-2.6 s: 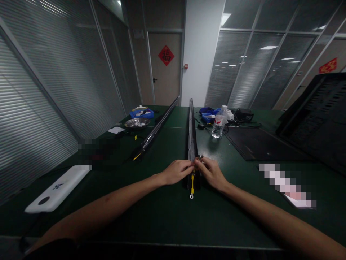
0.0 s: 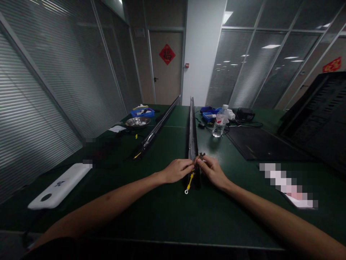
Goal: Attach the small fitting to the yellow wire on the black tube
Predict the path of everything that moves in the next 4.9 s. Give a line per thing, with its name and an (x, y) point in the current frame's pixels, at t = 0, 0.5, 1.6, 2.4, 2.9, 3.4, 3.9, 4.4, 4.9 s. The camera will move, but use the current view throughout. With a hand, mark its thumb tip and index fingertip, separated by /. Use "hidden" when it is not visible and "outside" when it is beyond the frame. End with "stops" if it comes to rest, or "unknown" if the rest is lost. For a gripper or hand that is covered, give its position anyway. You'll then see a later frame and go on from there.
right hand: (198, 160)/(198, 166) (198, 161)/(196, 167) (198, 162)/(195, 167) (197, 162)/(194, 168) (198, 163)/(194, 168) (198, 162)/(194, 167) (197, 162)/(194, 168) (196, 162)/(191, 164) (200, 160)/(193, 157)

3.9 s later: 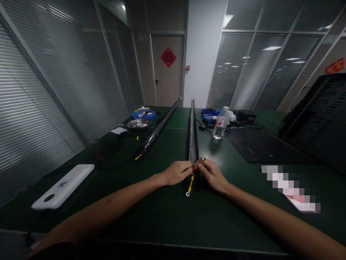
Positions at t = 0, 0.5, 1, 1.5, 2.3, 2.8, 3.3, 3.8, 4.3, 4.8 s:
right hand: (198, 164)/(194, 170) (197, 164)/(192, 166) (200, 162)/(193, 159) (199, 162)/(193, 160) (199, 163)/(196, 168) (198, 160)/(195, 166) (197, 162)/(196, 155) (201, 160)/(197, 155) (203, 159)/(197, 156) (203, 158)/(197, 156)

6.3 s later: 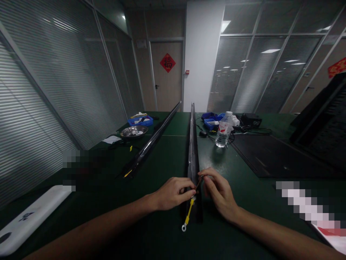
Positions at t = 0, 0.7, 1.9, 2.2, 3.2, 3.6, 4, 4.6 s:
right hand: (205, 179)/(199, 176) (205, 178)/(198, 174) (198, 182)/(195, 188) (200, 183)/(197, 192) stops

